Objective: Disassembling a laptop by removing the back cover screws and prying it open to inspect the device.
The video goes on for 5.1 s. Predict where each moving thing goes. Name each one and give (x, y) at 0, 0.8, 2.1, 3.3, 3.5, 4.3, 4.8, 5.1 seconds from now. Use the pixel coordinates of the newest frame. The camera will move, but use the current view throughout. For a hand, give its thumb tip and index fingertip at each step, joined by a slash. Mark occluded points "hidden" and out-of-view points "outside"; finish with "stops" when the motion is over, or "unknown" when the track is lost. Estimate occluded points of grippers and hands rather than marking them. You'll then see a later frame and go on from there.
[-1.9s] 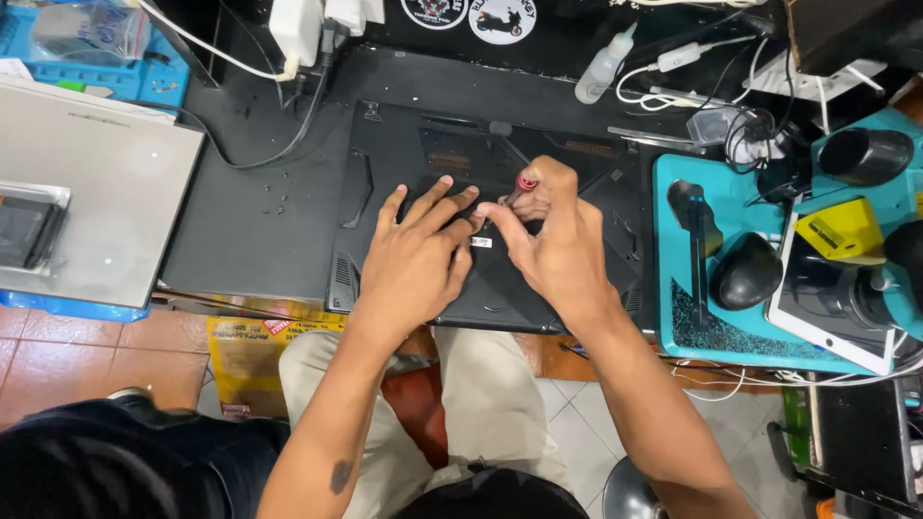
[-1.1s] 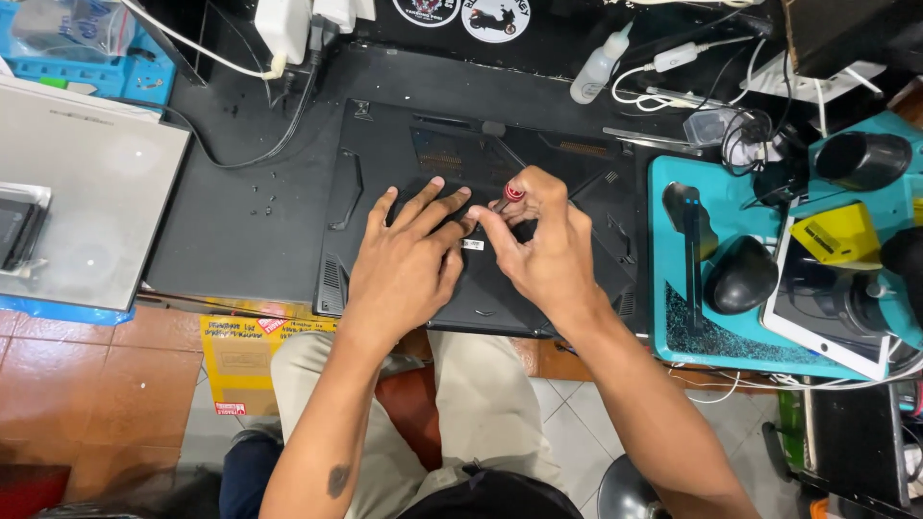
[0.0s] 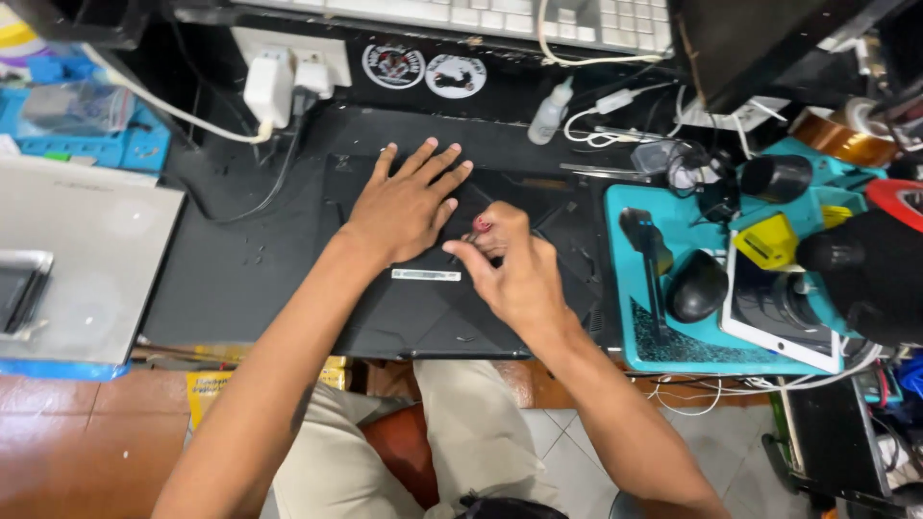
precision screwdriver with red cap: (475, 232) (466, 233) (473, 230) (537, 328) (565, 354) (555, 345) (545, 350) (545, 347)
left hand: (452, 202)/(468, 172) (374, 231)/(369, 187) (254, 272)/(244, 263) (459, 361)/(455, 360) (511, 362)/(511, 365) (508, 365)/(505, 372) (503, 366)/(503, 372) (508, 369)/(503, 355)
right hand: (455, 241)/(485, 225) (454, 253)/(477, 219) (456, 247)/(485, 214) (515, 336)/(586, 298) (537, 363)/(607, 339) (539, 357)/(572, 332) (531, 358)/(552, 337) (525, 355)/(553, 333)

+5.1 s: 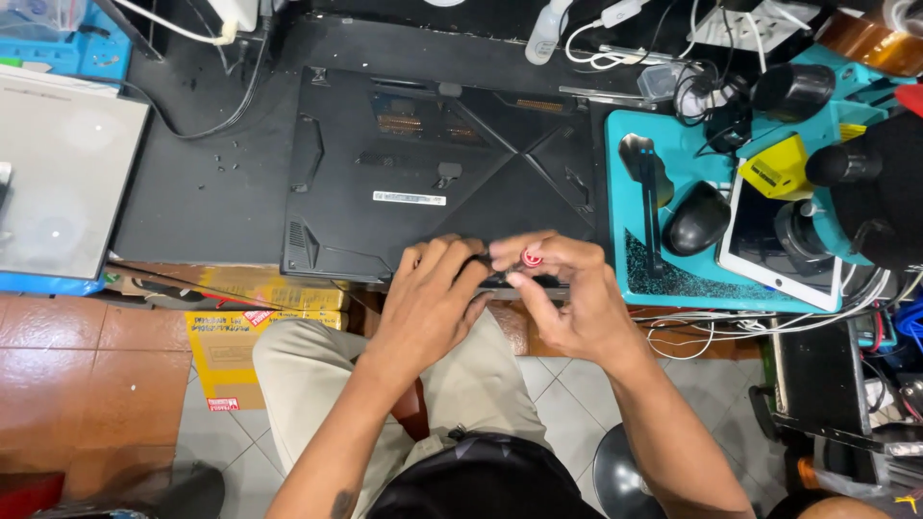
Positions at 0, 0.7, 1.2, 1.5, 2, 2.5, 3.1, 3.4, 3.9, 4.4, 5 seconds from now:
precision screwdriver with red cap: (522, 264) (526, 264) (522, 261) (532, 256) (532, 261) (510, 269) (408, 289) (402, 282) (395, 263) (374, 264) (392, 260)
left hand: (488, 294)/(483, 279) (280, 230)/(274, 219) (231, 172)/(226, 162) (226, 160)/(208, 155) (334, 283)/(334, 296) (357, 289)/(368, 278) (388, 296)/(385, 293) (384, 294)/(383, 289) (377, 297)/(389, 284) (355, 295)/(358, 280) (188, 185)/(191, 189)
right hand: (502, 273)/(531, 248) (509, 271)/(534, 253) (506, 275)/(537, 244) (505, 267)/(548, 244) (508, 272)/(546, 244) (497, 278)/(519, 254) (395, 300)/(415, 271) (391, 292)/(418, 280) (384, 273)/(396, 256) (359, 280)/(372, 248) (382, 266)/(397, 245)

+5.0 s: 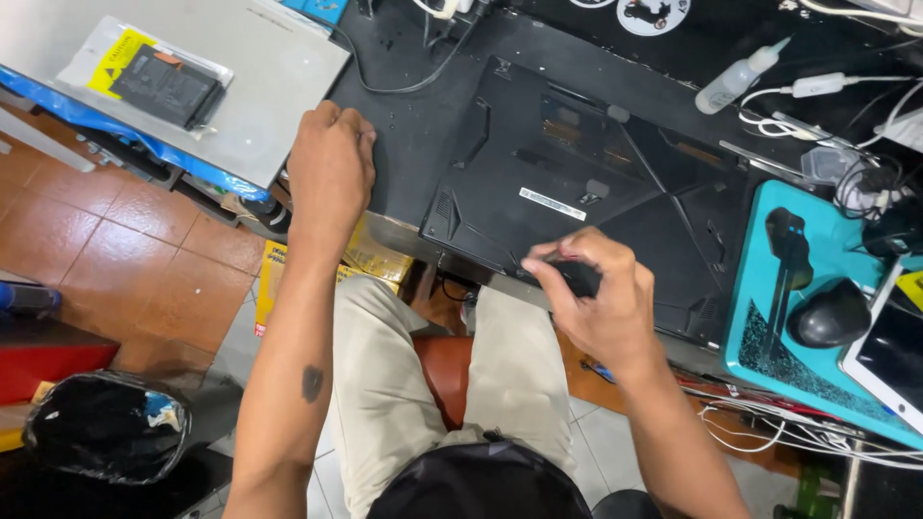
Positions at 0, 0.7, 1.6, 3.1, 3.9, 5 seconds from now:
precision screwdriver with red cap: (549, 257) (555, 253) (540, 261) (435, 210) (432, 204) (429, 202)
left hand: (364, 132)/(363, 136) (366, 272)/(388, 313) (444, 277)/(449, 273) (400, 251)/(423, 231) (422, 226)/(415, 219) (412, 232)/(416, 230)
right hand: (534, 259)/(564, 244) (533, 252)/(574, 236) (521, 259)/(556, 247) (426, 223)/(441, 196) (422, 213)/(432, 181) (432, 215)/(428, 180)

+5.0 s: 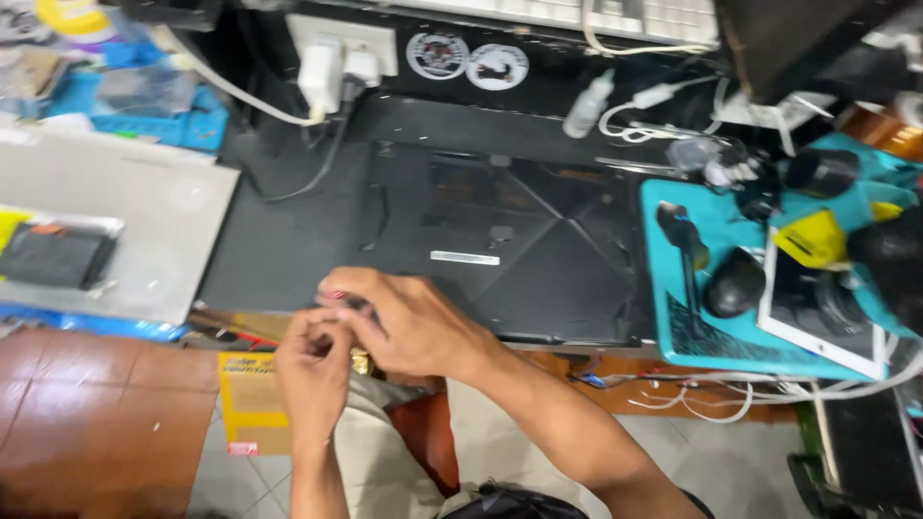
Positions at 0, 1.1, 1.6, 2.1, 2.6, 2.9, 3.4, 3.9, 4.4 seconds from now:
precision screwdriver with red cap: (337, 300) (340, 299) (352, 206) (336, 219) (345, 220) (343, 222) (338, 215) (345, 212) (347, 218)
left hand: (341, 322)/(344, 319) (287, 230)/(281, 232) (334, 247)/(334, 248) (342, 251)/(334, 250) (338, 270)/(347, 258) (332, 271)/(348, 257) (288, 228)/(288, 216) (283, 214)/(281, 219) (283, 208)/(284, 245)
right hand: (344, 310)/(329, 281) (334, 310)/(326, 278) (349, 216)/(364, 161) (336, 234)/(333, 193) (347, 232)/(334, 195) (344, 237)/(331, 200) (342, 226)/(330, 192) (341, 226)/(338, 192) (339, 233)/(338, 201)

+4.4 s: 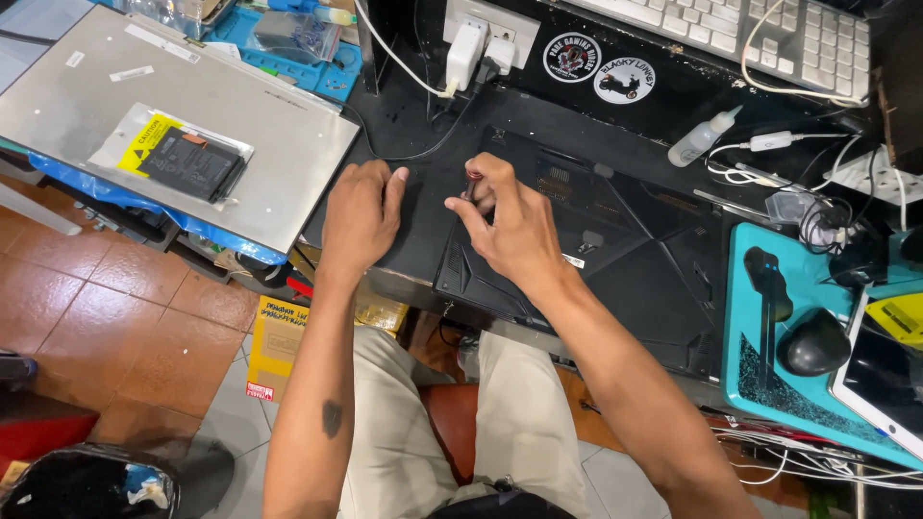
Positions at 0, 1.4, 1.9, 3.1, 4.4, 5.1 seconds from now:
precision screwdriver with red cap: (472, 187) (512, 125) (498, 124) (496, 131) (491, 116) (499, 119)
left hand: (403, 167)/(391, 202) (485, 165)/(481, 166) (459, 171)/(480, 153) (415, 175)/(415, 174) (410, 156)/(397, 176) (412, 161)/(400, 183)
right hand: (458, 200)/(471, 170) (503, 140)/(534, 105) (486, 140)/(504, 103) (492, 142)/(505, 107) (481, 142)/(497, 96) (483, 137)/(501, 96)

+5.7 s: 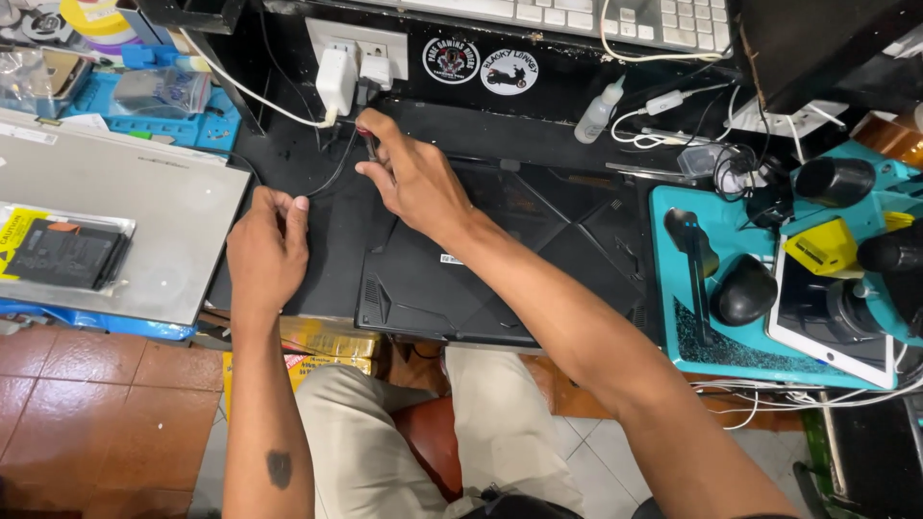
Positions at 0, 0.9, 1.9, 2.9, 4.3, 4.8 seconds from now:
precision screwdriver with red cap: (371, 147) (500, 82) (462, 114) (456, 114) (538, 147) (658, 139)
left hand: (295, 194)/(292, 215) (463, 137)/(453, 141) (419, 163)/(443, 151) (326, 224)/(327, 227) (332, 234)/(330, 243) (333, 233)/(330, 239)
right hand: (362, 164)/(360, 121) (481, 107)/(530, 52) (451, 137)/(468, 88) (443, 127)/(461, 91) (565, 163)/(555, 150) (668, 181)/(677, 157)

